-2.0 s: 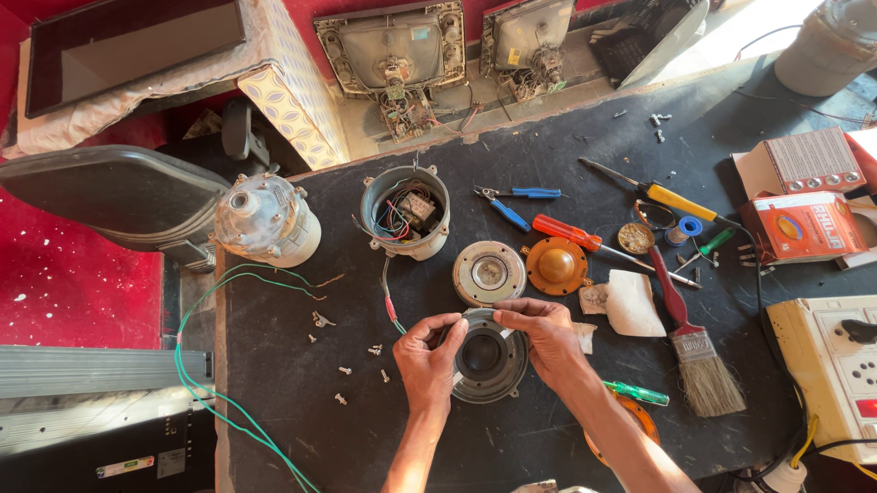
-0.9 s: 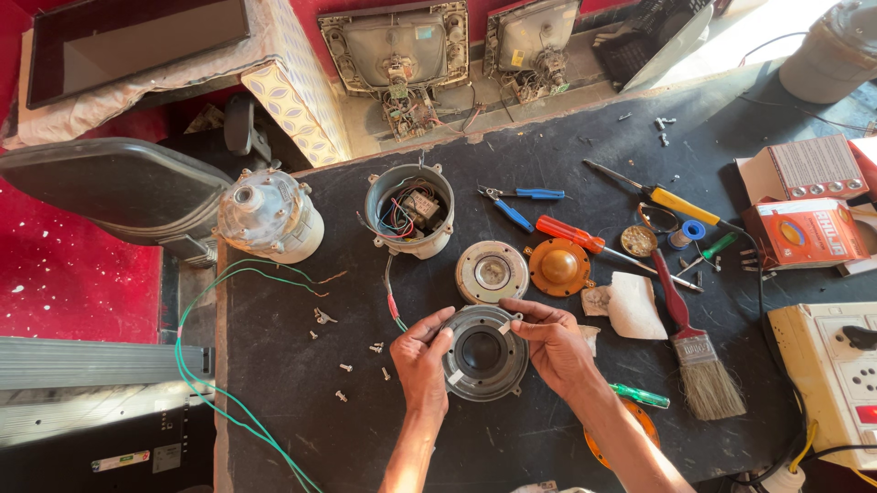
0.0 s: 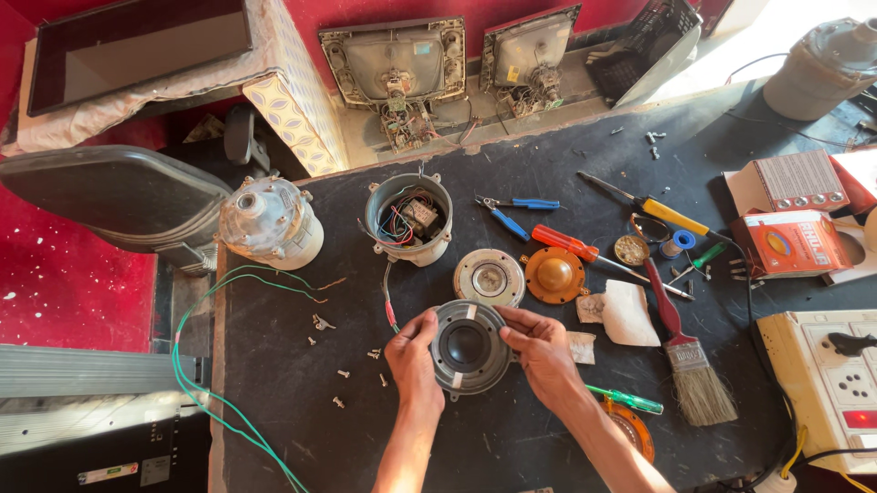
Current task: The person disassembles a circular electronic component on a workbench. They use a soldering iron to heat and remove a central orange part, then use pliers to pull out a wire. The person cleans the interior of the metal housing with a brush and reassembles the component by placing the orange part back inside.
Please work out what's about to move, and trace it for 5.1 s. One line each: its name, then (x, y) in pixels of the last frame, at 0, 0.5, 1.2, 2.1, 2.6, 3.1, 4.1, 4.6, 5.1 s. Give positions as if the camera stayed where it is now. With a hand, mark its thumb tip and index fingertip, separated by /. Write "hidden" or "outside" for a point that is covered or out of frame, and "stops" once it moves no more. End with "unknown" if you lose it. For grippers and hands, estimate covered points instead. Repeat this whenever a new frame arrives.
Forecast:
grey round metal housing cover: (467, 346) (462, 343) (417, 362) (379, 351) (383, 353) (362, 380) (338, 385) stops
paintbrush with red handle: (684, 351) (684, 351) (679, 318) (406, 380) (409, 410) (493, 410) hidden hidden hidden
round silver magnet assembly: (489, 279) (489, 279) (489, 279) (489, 279) (489, 279) (489, 279) (504, 311) (513, 330) (473, 324)
left hand: (433, 312)/(441, 308) (426, 322)/(427, 303) (371, 356)/(382, 334) (317, 357)/(354, 340) (326, 346)/(354, 340) (316, 361)/(331, 350) (448, 330)/(449, 312) (435, 293)/(461, 273) (426, 312)/(464, 281)
right hand: (500, 326)/(490, 307) (496, 337)/(490, 311) (658, 356)/(681, 321) (409, 384)/(405, 369) (407, 410)/(403, 383) (492, 406)/(505, 371) (530, 277)/(518, 228) (521, 283)/(542, 225) (540, 337)/(563, 290)

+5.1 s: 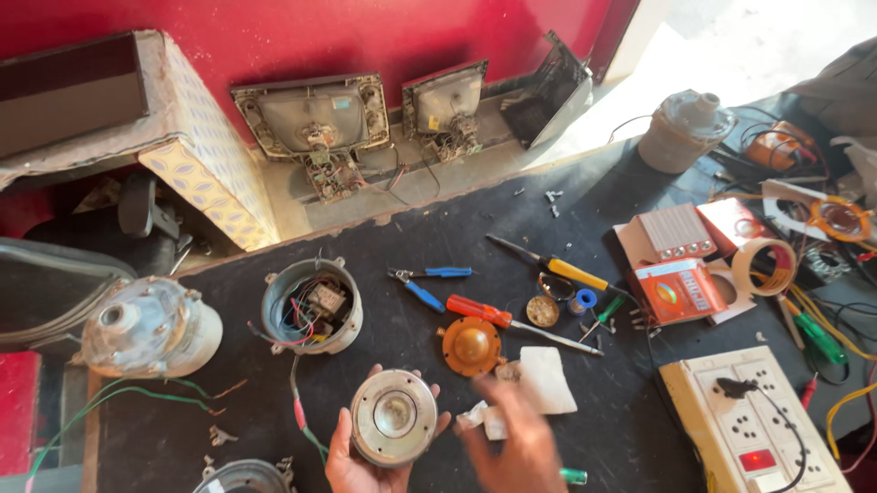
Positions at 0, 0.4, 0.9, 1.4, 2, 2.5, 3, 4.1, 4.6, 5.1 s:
grey round metal housing cover: (247, 479) (247, 479) (247, 479) (247, 479) (247, 479) (247, 479) (247, 479) (247, 479) (247, 479) (267, 491)
round silver magnet assembly: (393, 415) (409, 409) (396, 409) (394, 414) (391, 419) (393, 420) (402, 410) (411, 410) (453, 392) (453, 392)
orange domed diaphragm: (471, 345) (490, 345) (488, 349) (482, 368) (475, 393) (446, 383) (472, 376) (450, 374) (438, 381) (397, 403)
left hand: (339, 411)/(381, 369) (354, 402)/(394, 366) (347, 397)/(387, 366) (345, 398)/(386, 369) (343, 402)/(385, 371) (346, 398)/(388, 368) (365, 383)/(400, 369) (407, 351)/(402, 376) (390, 385)/(375, 379) (247, 483)/(240, 485)
right hand: (461, 426)/(481, 372) (486, 367)/(520, 317) (503, 386)/(504, 379) (493, 408)/(516, 409) (495, 428)/(516, 442) (464, 421)/(477, 416) (485, 405)/(494, 407) (471, 408)/(479, 403) (463, 403)/(470, 397) (429, 414)/(432, 400)

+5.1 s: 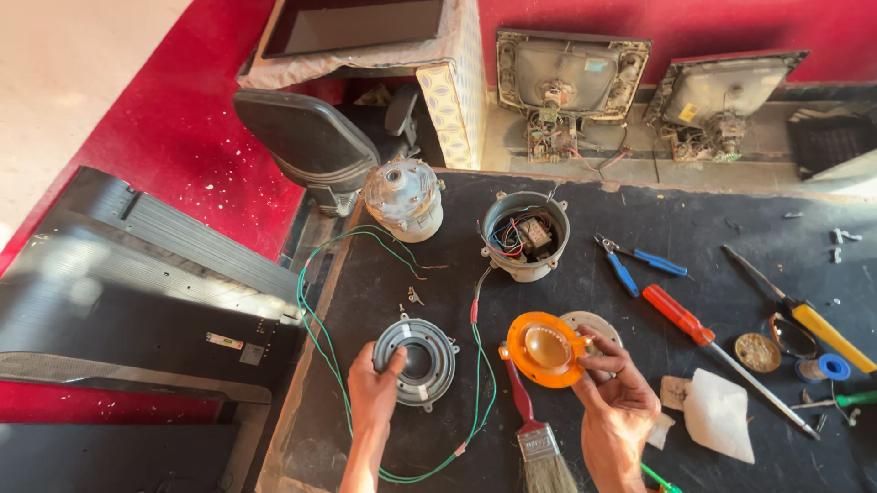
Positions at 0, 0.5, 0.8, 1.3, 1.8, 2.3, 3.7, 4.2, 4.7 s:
grey round metal housing cover: (414, 362) (502, 349) (538, 349) (552, 352) (550, 356) (557, 345) (538, 324) (539, 327) (580, 312)
orange domed diaphragm: (545, 349) (585, 351) (581, 357) (571, 371) (574, 384) (606, 332) (565, 331) (572, 332) (582, 321)
left hand: (404, 348)/(397, 346) (483, 331)/(470, 320) (521, 330)/(509, 319) (538, 332)/(523, 323) (538, 338)/(525, 325) (532, 328)/(518, 316) (536, 324)/(511, 310) (538, 323)/(516, 312) (530, 305)/(541, 282)
right hand: (573, 373)/(582, 362) (625, 369)/(624, 354) (624, 362)/(639, 335) (621, 365)/(614, 344) (620, 367)/(610, 349) (639, 354)/(641, 329) (556, 382)/(596, 321) (551, 371)/(610, 313) (561, 354)/(624, 310)

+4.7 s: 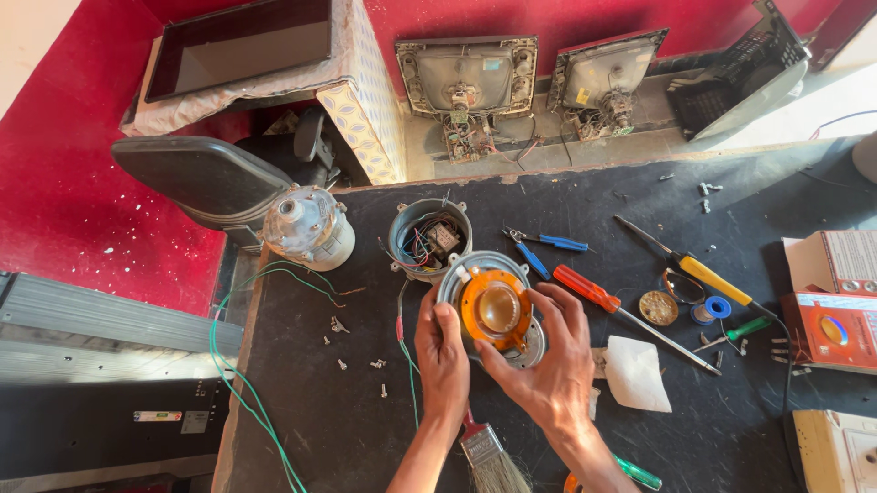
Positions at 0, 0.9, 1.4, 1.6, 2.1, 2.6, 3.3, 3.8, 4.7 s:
grey round metal housing cover: (486, 301) (500, 285) (500, 286) (501, 288) (500, 290) (503, 293) (507, 296) stops
orange domed diaphragm: (496, 308) (503, 291) (503, 291) (503, 292) (500, 293) (504, 296) (507, 299) stops
left hand: (445, 303)/(455, 278) (450, 289)/(467, 263) (450, 290)/(468, 264) (450, 291)/(465, 263) (476, 307)/(463, 266) (479, 318)/(465, 267) (476, 310)/(473, 268) (475, 296)/(484, 275) (482, 316)/(479, 272)
right hand: (483, 344)/(531, 290) (485, 329)/(532, 274) (486, 332)/(531, 272) (487, 333)/(525, 273) (510, 325)/(550, 262) (544, 304)/(550, 269) (538, 295)/(542, 274) (522, 273)/(524, 260) (536, 296)/(533, 257)

